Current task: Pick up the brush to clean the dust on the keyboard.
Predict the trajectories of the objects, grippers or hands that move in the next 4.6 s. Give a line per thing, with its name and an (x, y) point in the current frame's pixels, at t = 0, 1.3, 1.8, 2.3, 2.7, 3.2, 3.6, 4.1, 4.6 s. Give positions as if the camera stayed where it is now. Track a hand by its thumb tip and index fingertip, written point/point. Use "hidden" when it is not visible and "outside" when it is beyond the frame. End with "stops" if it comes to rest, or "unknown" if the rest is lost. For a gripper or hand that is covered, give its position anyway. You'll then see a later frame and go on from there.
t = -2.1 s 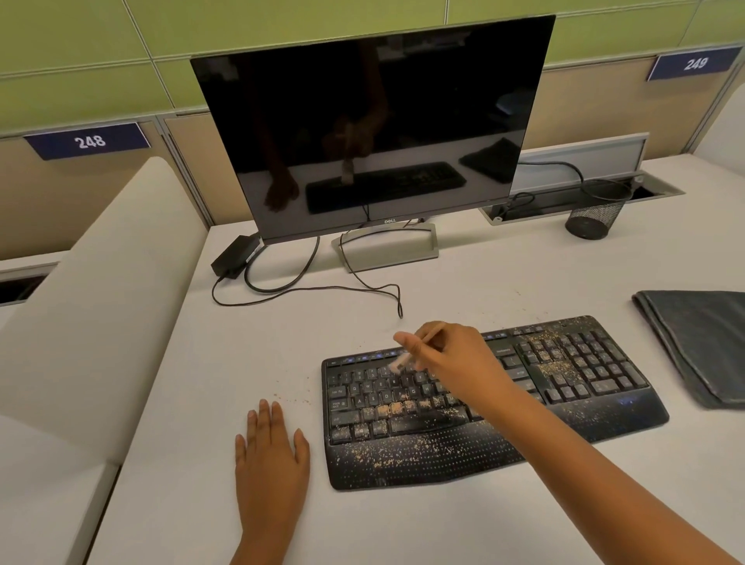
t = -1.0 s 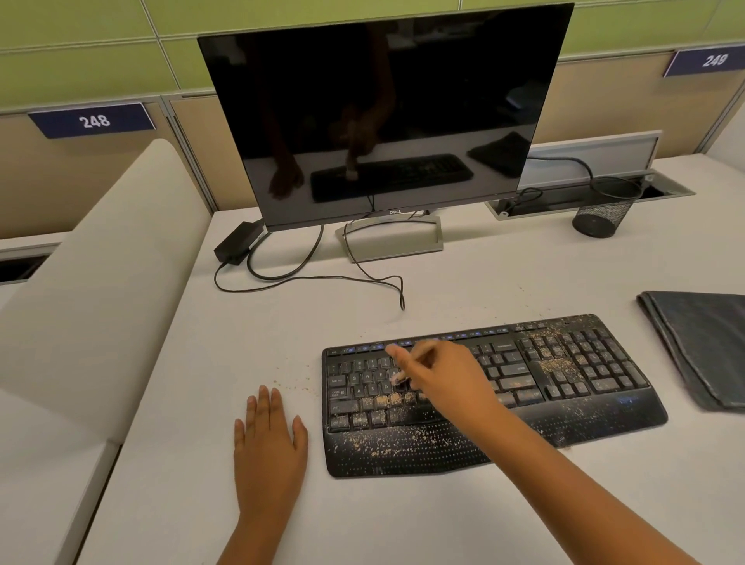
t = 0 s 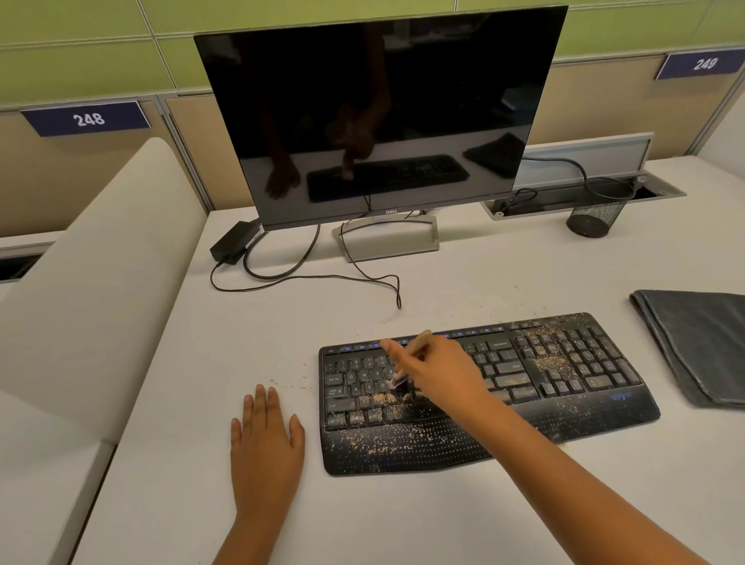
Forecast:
small wooden-handled brush: (407, 360) (376, 337) (368, 355) (366, 334) (356, 346) (359, 357) (351, 353) (330, 367) (408, 358)
right hand: (382, 335)/(399, 368) (347, 316)/(371, 349) (336, 331)/(364, 364) (340, 308)/(358, 353) (331, 326)/(353, 361) (333, 327)/(353, 369) (322, 335)/(350, 368) (313, 364)/(322, 367) (391, 348)/(397, 360)

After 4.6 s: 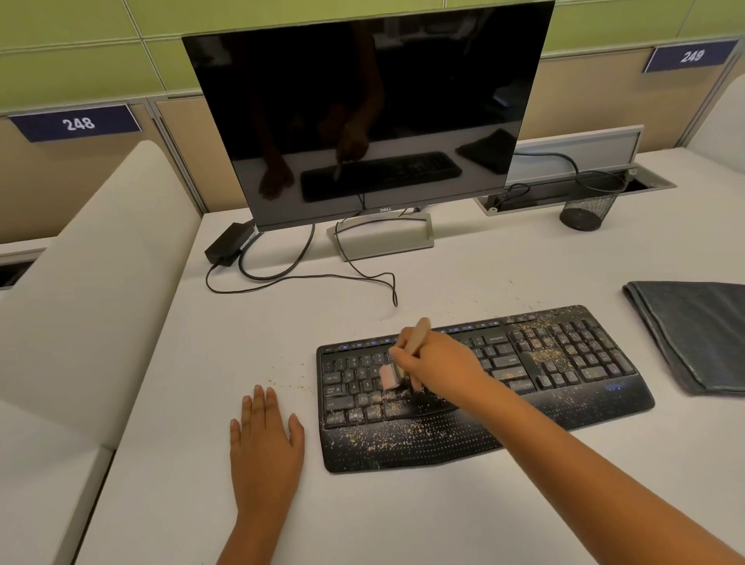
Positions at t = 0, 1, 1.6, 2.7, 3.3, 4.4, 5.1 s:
small wooden-handled brush: (405, 354) (331, 372) (368, 357) (405, 358) (427, 345) (355, 360) (495, 339)
right hand: (388, 345)/(394, 357) (320, 374)/(321, 377) (354, 361)/(351, 363) (395, 353)/(404, 371) (416, 340)/(417, 351) (352, 349)/(366, 371) (490, 329)/(497, 353)

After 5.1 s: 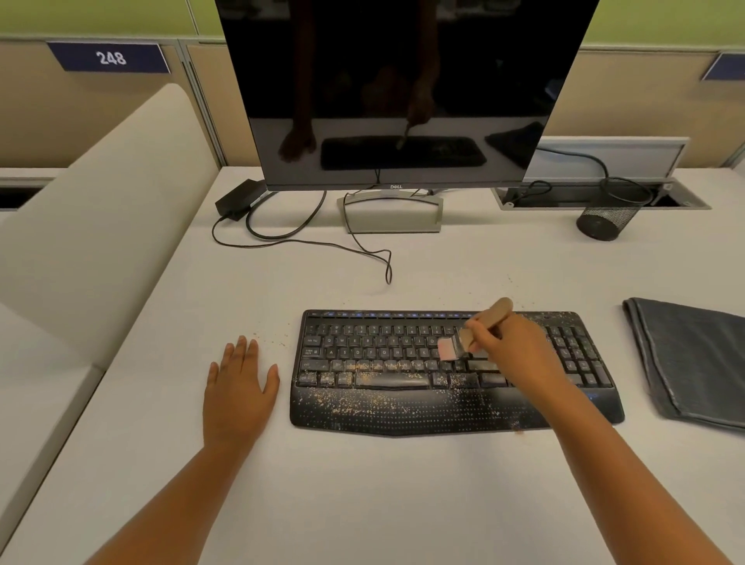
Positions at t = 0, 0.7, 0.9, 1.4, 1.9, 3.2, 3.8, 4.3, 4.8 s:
small wooden-handled brush: (475, 330) (520, 338) (520, 334) (507, 344) (520, 347) (471, 349) (479, 342) (484, 358) (456, 346)
right hand: (471, 319)/(475, 344) (518, 316)/(524, 346) (513, 320)/(524, 343) (497, 330)/(500, 351) (523, 331)/(513, 341) (464, 340)/(481, 361) (474, 331)/(483, 353) (479, 343)/(494, 368) (447, 326)/(451, 353)

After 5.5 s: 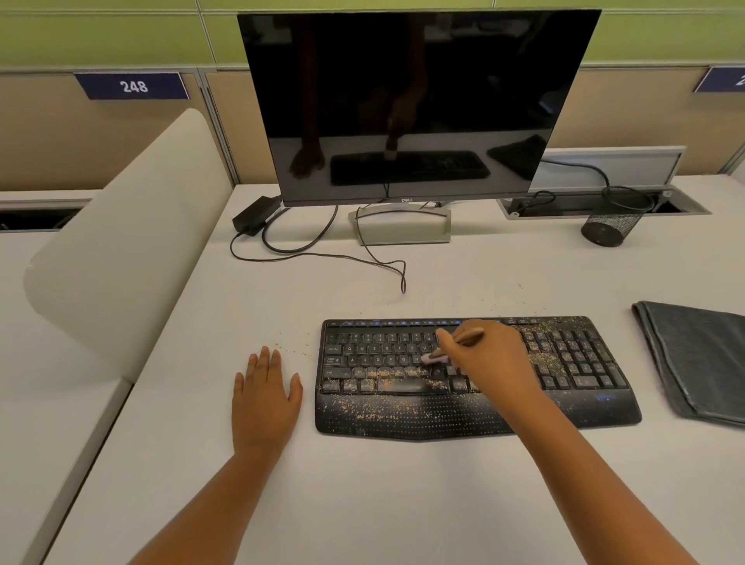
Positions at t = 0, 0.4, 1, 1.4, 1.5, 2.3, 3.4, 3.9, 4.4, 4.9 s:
small wooden-handled brush: (452, 346) (438, 345) (423, 350) (409, 344) (403, 350) (385, 351) (371, 347) (348, 357) (367, 348) (362, 353)
right hand: (441, 328)/(454, 360) (424, 332)/(444, 360) (407, 331)/(418, 356) (391, 330)/(410, 357) (387, 336)/(409, 363) (374, 341)/(395, 364) (366, 336)/(370, 352) (344, 358)/(348, 368) (367, 350)/(362, 355) (351, 360)/(353, 366)

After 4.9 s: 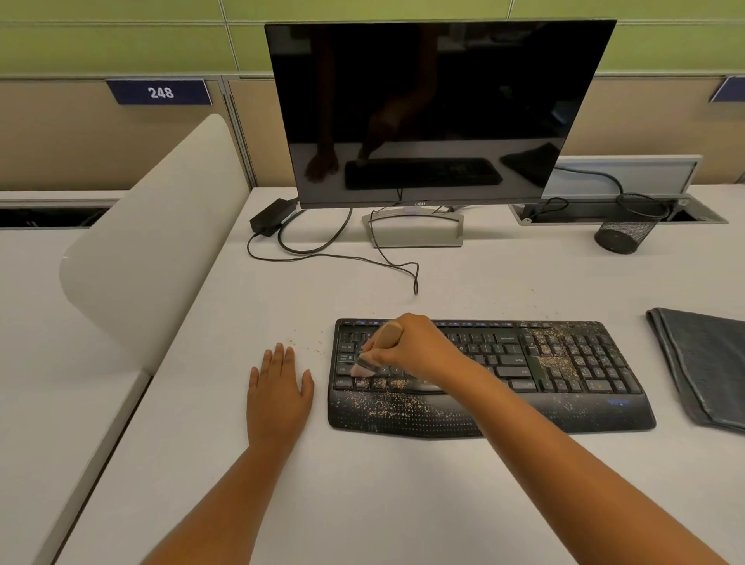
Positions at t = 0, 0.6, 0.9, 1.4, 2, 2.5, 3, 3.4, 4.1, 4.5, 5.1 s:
small wooden-handled brush: (376, 350) (362, 352) (434, 352) (530, 355) (572, 332) (564, 367) (522, 353) (528, 352) (495, 366) (493, 359) (477, 362)
right hand: (365, 357)/(367, 361) (356, 358)/(353, 354) (430, 359)/(429, 360) (523, 361)/(523, 368) (569, 327)/(564, 339) (553, 351)/(564, 376) (514, 343)/(508, 351) (520, 340)/(531, 370) (485, 349)/(487, 370) (483, 342)/(486, 370) (468, 350)/(478, 382)

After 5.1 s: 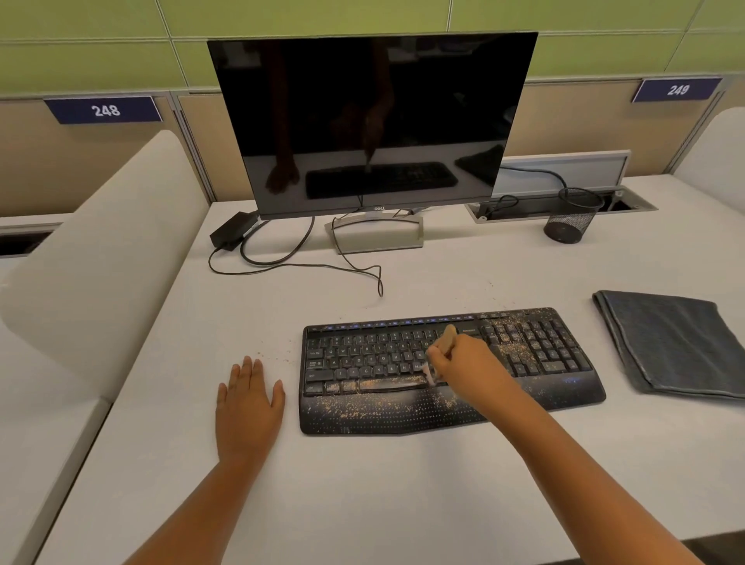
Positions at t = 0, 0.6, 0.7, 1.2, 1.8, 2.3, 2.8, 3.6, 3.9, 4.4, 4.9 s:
small wooden-handled brush: (439, 354) (428, 358) (423, 359) (395, 366) (373, 380) (348, 363) (340, 365) (328, 375) (334, 376) (346, 371) (355, 346)
right hand: (430, 344)/(441, 373) (419, 348)/(420, 362) (409, 353)/(409, 367) (384, 363)/(394, 377) (362, 379)/(363, 391) (338, 362)/(335, 382) (332, 347)/(333, 363) (318, 356)/(324, 374) (325, 362)/(334, 380) (337, 357)/(341, 374) (346, 336)/(349, 352)

